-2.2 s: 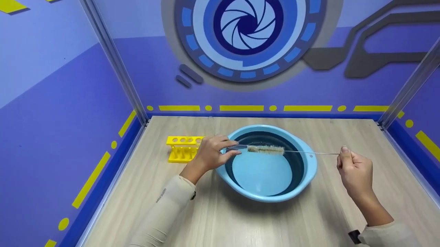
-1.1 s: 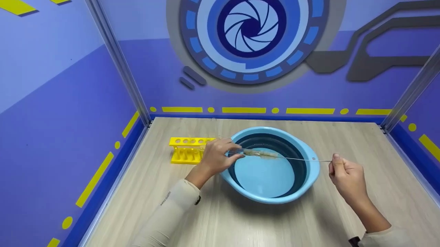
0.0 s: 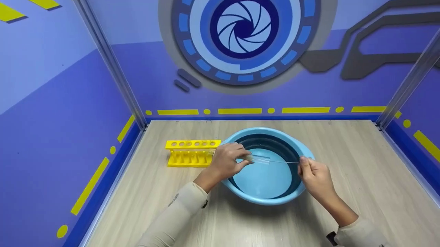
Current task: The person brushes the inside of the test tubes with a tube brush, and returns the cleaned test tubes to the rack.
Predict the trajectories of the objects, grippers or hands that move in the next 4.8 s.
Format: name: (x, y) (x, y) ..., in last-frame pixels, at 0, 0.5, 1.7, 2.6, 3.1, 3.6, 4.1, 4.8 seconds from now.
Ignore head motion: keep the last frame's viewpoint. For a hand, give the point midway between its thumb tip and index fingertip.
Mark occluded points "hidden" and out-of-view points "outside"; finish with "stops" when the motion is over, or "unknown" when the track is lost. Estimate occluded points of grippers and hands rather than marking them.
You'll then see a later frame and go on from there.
wire-handled tube brush: (265, 161) (257, 159) (260, 169) (272, 162) (277, 162) (283, 164) (286, 161) (291, 157)
clear glass test tube: (240, 156) (247, 157) (234, 163) (230, 156) (225, 157) (225, 159) (224, 156) (222, 154)
left hand: (255, 160) (264, 161) (249, 171) (242, 159) (240, 160) (238, 163) stops
right hand: (303, 168) (293, 172) (299, 184) (315, 173) (322, 173) (330, 174) (336, 171) (338, 166)

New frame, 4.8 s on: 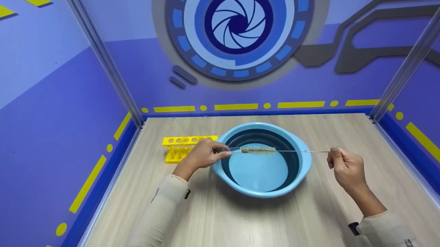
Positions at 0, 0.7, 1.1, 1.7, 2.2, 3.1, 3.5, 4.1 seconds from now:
wire-handled tube brush: (287, 151) (287, 152) (285, 154) (272, 153) (258, 158) (252, 157) (253, 159) (250, 166)
clear glass test tube: (219, 150) (219, 153) (219, 153) (226, 151) (235, 154) (241, 154) (241, 155) (233, 162)
left hand: (233, 155) (233, 158) (234, 155) (239, 154) (249, 159) (256, 159) (255, 160) (245, 168)
right hand: (332, 158) (332, 153) (331, 156) (313, 158) (297, 162) (285, 165) (285, 170) (283, 177)

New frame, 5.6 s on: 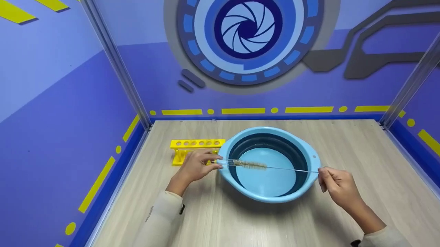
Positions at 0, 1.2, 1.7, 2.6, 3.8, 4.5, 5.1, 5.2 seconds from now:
clear glass test tube: (209, 161) (191, 149) (193, 140) (195, 129) (197, 138) stops
left hand: (226, 164) (205, 146) (205, 138) (202, 122) (204, 129) stops
right hand: (323, 179) (304, 171) (306, 172) (304, 173) (300, 169) stops

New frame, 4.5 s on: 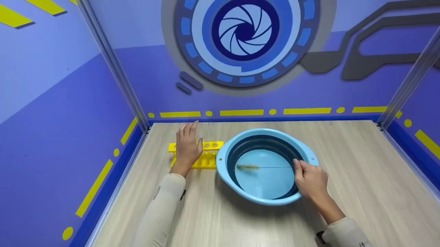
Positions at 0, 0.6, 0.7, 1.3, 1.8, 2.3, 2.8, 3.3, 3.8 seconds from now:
wire-handled tube brush: (270, 167) (270, 167) (270, 167) (271, 167) (270, 168) (270, 168) (270, 167) (275, 166) (285, 160)
clear glass test tube: hidden hidden hidden hidden hidden (205, 142) (205, 141) (203, 134) (205, 127)
left hand: (203, 131) (203, 132) (202, 131) (203, 133) (205, 133) (208, 132) (209, 130) (207, 125) (211, 121)
right hand: (299, 171) (299, 171) (298, 171) (298, 171) (298, 171) (298, 171) (298, 172) (304, 168) (322, 166)

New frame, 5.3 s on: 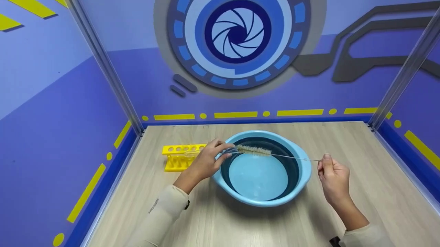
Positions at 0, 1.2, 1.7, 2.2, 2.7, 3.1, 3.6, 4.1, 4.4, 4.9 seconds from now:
wire-handled tube brush: (280, 156) (270, 158) (268, 160) (264, 156) (260, 155) (258, 156) (250, 156) (245, 156) stops
clear glass test tube: (212, 151) (210, 151) (211, 151) (207, 150) (209, 151) (219, 150) (229, 152) (233, 153) stops
left hand: (236, 153) (236, 156) (237, 156) (233, 153) (235, 155) (245, 156) (255, 159) (260, 161) stops
right hand: (323, 165) (310, 167) (309, 170) (304, 168) (298, 168) (295, 168) (284, 170) (275, 170) (275, 172) (277, 175)

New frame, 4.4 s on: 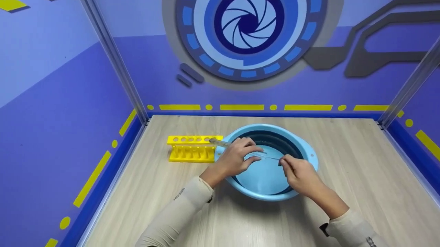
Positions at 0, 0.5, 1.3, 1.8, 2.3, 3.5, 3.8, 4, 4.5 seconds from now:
wire-handled tube brush: (250, 152) (250, 152) (250, 149) (250, 151) (255, 156) (268, 158) stops
clear glass test tube: (238, 147) (239, 147) (239, 145) (238, 148) (232, 148) (219, 145) stops
left hand: (264, 157) (264, 156) (266, 156) (264, 161) (260, 162) (246, 154) stops
right hand: (281, 167) (282, 170) (288, 169) (287, 171) (294, 175) (313, 176) (312, 176) (308, 174) (310, 171)

